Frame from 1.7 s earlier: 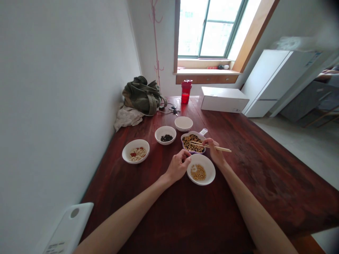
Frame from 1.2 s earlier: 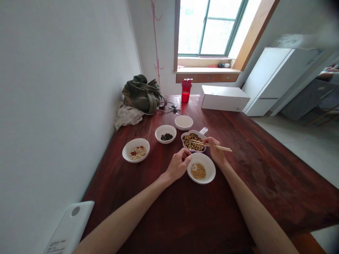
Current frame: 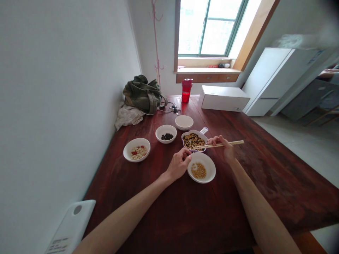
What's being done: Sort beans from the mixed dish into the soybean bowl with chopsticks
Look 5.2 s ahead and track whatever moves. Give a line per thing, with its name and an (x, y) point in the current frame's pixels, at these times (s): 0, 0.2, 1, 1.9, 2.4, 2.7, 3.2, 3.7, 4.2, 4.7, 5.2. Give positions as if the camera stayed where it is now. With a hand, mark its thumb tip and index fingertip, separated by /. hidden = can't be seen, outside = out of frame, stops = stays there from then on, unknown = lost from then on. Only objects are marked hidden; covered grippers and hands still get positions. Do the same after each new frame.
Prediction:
wooden chopsticks: (218, 145) (219, 144) (211, 145) (210, 147) (210, 146) (210, 146) (210, 146) (214, 143) (218, 142) (217, 143) (221, 141)
white bowl of soybeans: (201, 168) (201, 168) (201, 168) (203, 174) (207, 179) stops
left hand: (191, 157)/(191, 158) (191, 156)/(191, 157) (191, 156)/(191, 158) (192, 159)/(192, 162) (197, 170)/(205, 164) (197, 167)/(204, 159) (200, 163)/(202, 159) (200, 156)/(201, 160) (205, 156)/(204, 155) (193, 145)/(194, 145) (197, 142)/(199, 142)
right hand: (221, 135)/(215, 146) (221, 135)/(215, 145) (210, 138)/(205, 145) (209, 139)/(204, 146) (210, 139)/(204, 146) (209, 139)/(204, 146) (209, 139)/(204, 146) (215, 136)/(207, 143) (224, 135)/(212, 141) (223, 135)/(210, 142) (229, 135)/(214, 139)

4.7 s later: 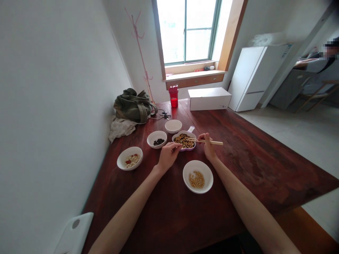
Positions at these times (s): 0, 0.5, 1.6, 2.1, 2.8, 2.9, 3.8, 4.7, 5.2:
wooden chopsticks: (204, 141) (208, 139) (206, 139) (205, 140) (206, 141) (206, 141) (198, 145) stops
white bowl of soybeans: (198, 177) (198, 177) (198, 177) (198, 177) (198, 177) (198, 177) (193, 173) (191, 168) (190, 167)
left hand: (182, 146)/(184, 146) (188, 143)/(190, 143) (195, 164)/(197, 164) (192, 153)/(194, 155) (178, 149)/(176, 138) (177, 148)/(177, 142) (182, 164)/(188, 161) (181, 162)/(186, 157) (181, 161)/(186, 156)
right hand: (208, 134)/(199, 141) (213, 133)/(202, 138) (211, 132)/(200, 139) (210, 133)/(200, 140) (210, 133)/(200, 139) (211, 133)/(200, 140) (199, 138)/(193, 145) (195, 138)/(191, 145) (199, 137)/(193, 144)

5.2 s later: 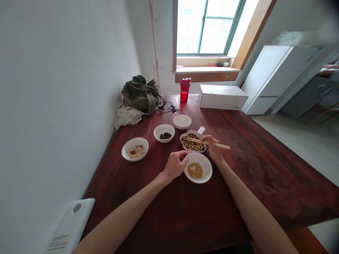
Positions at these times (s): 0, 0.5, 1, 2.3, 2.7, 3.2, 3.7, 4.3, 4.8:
wooden chopsticks: (208, 143) (218, 142) (216, 144) (213, 143) (217, 142) (219, 142) (213, 143) (214, 143) (212, 144)
right hand: (210, 136)/(202, 143) (225, 131)/(216, 143) (225, 131)/(213, 146) (219, 133)/(208, 145) (225, 130)/(213, 143) (227, 130)/(215, 145) (219, 132)/(208, 146) (218, 132)/(208, 145) (216, 134)/(205, 147)

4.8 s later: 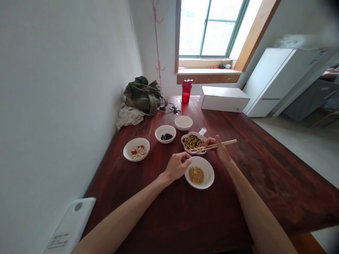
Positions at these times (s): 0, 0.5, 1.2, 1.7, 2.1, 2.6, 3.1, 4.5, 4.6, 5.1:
right hand: (217, 135)/(206, 148) (215, 136)/(205, 147) (212, 137)/(203, 147) (218, 134)/(207, 144) (222, 133)/(214, 147) (224, 133)/(213, 145) (216, 136)/(205, 146) (215, 136)/(204, 145) (214, 137)/(204, 145) (211, 138)/(201, 146)

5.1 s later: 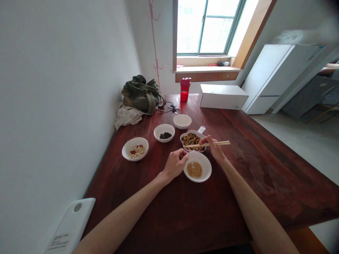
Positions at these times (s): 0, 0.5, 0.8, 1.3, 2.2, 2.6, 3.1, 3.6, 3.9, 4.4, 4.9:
wooden chopsticks: (208, 145) (209, 144) (209, 144) (210, 143) (207, 144) (211, 144) (210, 146) (215, 142) (212, 144) (211, 145) (216, 142)
right hand: (210, 136)/(200, 145) (215, 135)/(203, 146) (213, 135)/(202, 146) (214, 134)/(202, 145) (208, 137)/(200, 145) (215, 134)/(204, 144) (202, 139)/(202, 148) (220, 131)/(207, 144) (219, 133)/(206, 146) (215, 134)/(205, 146) (224, 131)/(212, 144)

